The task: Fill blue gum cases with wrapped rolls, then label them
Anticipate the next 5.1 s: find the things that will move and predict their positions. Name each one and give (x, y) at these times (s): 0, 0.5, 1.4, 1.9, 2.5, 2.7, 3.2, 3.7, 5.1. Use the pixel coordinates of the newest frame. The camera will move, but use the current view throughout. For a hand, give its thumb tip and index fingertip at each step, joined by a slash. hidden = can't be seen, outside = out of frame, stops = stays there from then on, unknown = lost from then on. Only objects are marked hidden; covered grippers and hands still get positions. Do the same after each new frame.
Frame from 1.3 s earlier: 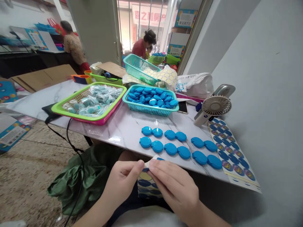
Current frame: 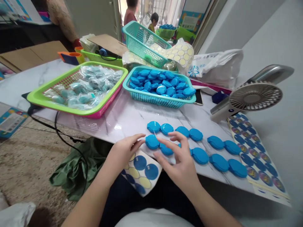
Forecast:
yellow-backed sheet of blue stickers: (141, 172) (142, 157) (143, 157) (144, 158) (144, 158) (144, 158) (144, 158) (146, 156) (163, 165)
round blue sticker: (140, 163) (139, 156) (139, 157) (140, 157) (140, 157) (140, 157) (140, 158) (145, 158) (167, 178)
round blue sticker: (151, 172) (146, 159) (147, 159) (147, 160) (148, 161) (148, 160) (148, 160) (156, 159) (173, 165)
left hand: (143, 141)/(144, 136) (145, 142)/(145, 139) (145, 143)/(145, 140) (145, 143)/(145, 140) (145, 143)/(145, 140) (145, 143)/(145, 140) (145, 143)/(145, 140) (140, 141)/(139, 130) (158, 143)/(158, 140)
right hand: (157, 151)/(156, 139) (153, 136)/(156, 139) (153, 138)/(158, 138) (152, 137)/(158, 135) (152, 136)/(158, 133) (152, 136)/(158, 133) (152, 138)/(159, 134) (155, 161)/(153, 155) (178, 168)/(174, 179)

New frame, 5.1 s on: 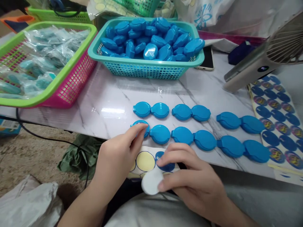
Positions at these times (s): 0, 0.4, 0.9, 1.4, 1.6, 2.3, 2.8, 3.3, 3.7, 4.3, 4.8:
yellow-backed sheet of blue stickers: (151, 161) (153, 157) (152, 157) (151, 156) (151, 157) (152, 156) (168, 177) (181, 183) (177, 183) (177, 175) (173, 166)
round blue sticker: (152, 182) (161, 134) (161, 134) (160, 134) (161, 134) (161, 134) (159, 131) stops
round blue sticker: (164, 161) (160, 158) (158, 159) (158, 158) (158, 158) (159, 158) (182, 178) (185, 183) (181, 184) (180, 176) (176, 167)
left hand: (143, 133)/(145, 127) (149, 137)/(148, 130) (148, 137)/(149, 130) (147, 136)/(148, 131) (148, 137)/(148, 131) (148, 136)/(148, 132) (158, 152)/(165, 145) (184, 151)/(178, 143) (180, 149)/(178, 143) (176, 141)/(175, 137) (174, 135)/(170, 131)
right hand: (169, 168)/(160, 187) (163, 128)/(166, 131) (162, 129)/(166, 131) (161, 130)/(164, 132) (162, 130)/(165, 132) (163, 130)/(171, 126) (181, 171)/(181, 161) (189, 168)/(184, 170) (184, 177)/(183, 182) (187, 169)/(186, 175) (189, 162)/(178, 166)

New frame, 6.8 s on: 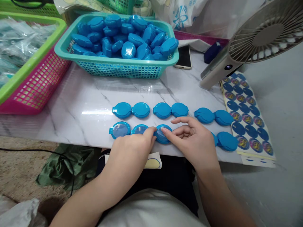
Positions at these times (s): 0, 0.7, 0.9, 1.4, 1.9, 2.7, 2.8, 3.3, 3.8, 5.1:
yellow-backed sheet of blue stickers: (150, 162) (147, 162) (131, 192) outside (205, 206) (175, 169) (175, 170) (177, 170) (178, 172) (198, 178)
round blue sticker: hidden hidden hidden outside (206, 194) (187, 134) stops
left hand: (148, 136)/(149, 132) (150, 137)/(151, 129) (146, 139)/(151, 126) outside/(190, 215) (198, 189)/(198, 181) (169, 139)/(169, 131) (170, 139)/(169, 131) (169, 139)/(169, 131) (167, 143)/(175, 134) (195, 141)/(191, 132)
right hand: (162, 129)/(171, 124) (176, 132)/(186, 122) (165, 214)/(161, 171) outside/(216, 224) (219, 198)/(211, 203) (188, 130)/(193, 131) (187, 130)/(192, 131) (185, 130)/(190, 131) (189, 150)/(194, 153) (228, 137)/(231, 136)

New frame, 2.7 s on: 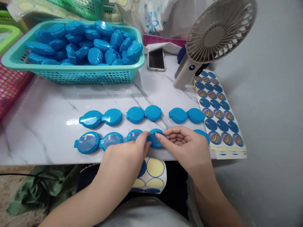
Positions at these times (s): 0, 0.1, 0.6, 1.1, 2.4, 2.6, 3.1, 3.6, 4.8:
yellow-backed sheet of blue stickers: (149, 176) (149, 177) (150, 177) (150, 179) (173, 181) (174, 178) (173, 177) (172, 173) (164, 195)
round blue sticker: hidden hidden hidden hidden (193, 134) (183, 137) (181, 138) stops
left hand: (143, 144)/(144, 135) (144, 144)/(144, 136) (144, 144)/(144, 135) (140, 149)/(149, 138) (170, 143)/(167, 133) (168, 140)/(165, 134) (169, 140)/(165, 134) (169, 140)/(168, 134) (171, 147)/(173, 141)
right hand: (156, 133)/(163, 134) (156, 133)/(162, 134) (154, 134)/(161, 134) (155, 155)/(158, 159) (193, 137)/(199, 134) (183, 134)/(189, 134) (181, 136)/(187, 136) (180, 165)/(181, 167) (180, 192)/(166, 194)

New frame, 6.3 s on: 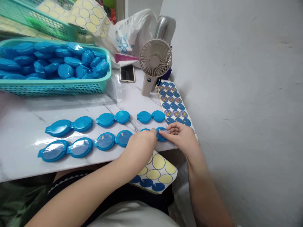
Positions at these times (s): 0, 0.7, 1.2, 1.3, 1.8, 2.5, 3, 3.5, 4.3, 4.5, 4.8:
yellow-backed sheet of blue stickers: (154, 172) (138, 173) (87, 190) (81, 191) outside outside outside outside (32, 192) (36, 190) (44, 186)
round blue sticker: (135, 179) (119, 181) (74, 192) (68, 200) outside (30, 226) (27, 198) (23, 173) (54, 126) (58, 119) (65, 126)
round blue sticker: (146, 183) (133, 193) (82, 209) (75, 216) outside hidden hidden outside (33, 174) (48, 160) (54, 157)
left hand: (153, 138)/(151, 138) (79, 160)/(91, 158) (58, 210)/(60, 195) (52, 224)/(59, 210) outside outside unknown
right hand: (158, 131)/(167, 128) (148, 164)/(152, 154) (84, 172)/(100, 155) (79, 173)/(96, 154) (56, 189)/(56, 189) outside unknown

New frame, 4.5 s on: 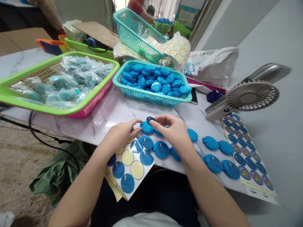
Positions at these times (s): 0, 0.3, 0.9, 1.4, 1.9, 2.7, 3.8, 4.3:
yellow-backed sheet of blue stickers: (129, 167) (131, 166) (132, 166) (131, 167) (150, 182) (154, 180) (151, 166) (151, 165)
round blue sticker: (151, 120) (148, 125) (147, 127) (147, 126) (147, 126) (147, 126) hidden hidden
round blue sticker: (136, 147) (138, 146) (138, 146) (137, 146) (149, 166) (156, 162) (162, 129) (162, 129)
left hand: (141, 127)/(142, 122) (140, 128)/(140, 124) (140, 128)/(140, 124) (137, 127)/(139, 116) (143, 138)/(148, 131) (151, 133)/(153, 127) (154, 130)/(154, 128) (154, 130)/(154, 128)
right hand: (150, 121)/(153, 120) (145, 122)/(150, 123) (145, 123)/(149, 124) (146, 133)/(146, 134) (155, 160)/(151, 161) (162, 158)/(157, 155) (160, 126)/(164, 125) (159, 126)/(162, 125)

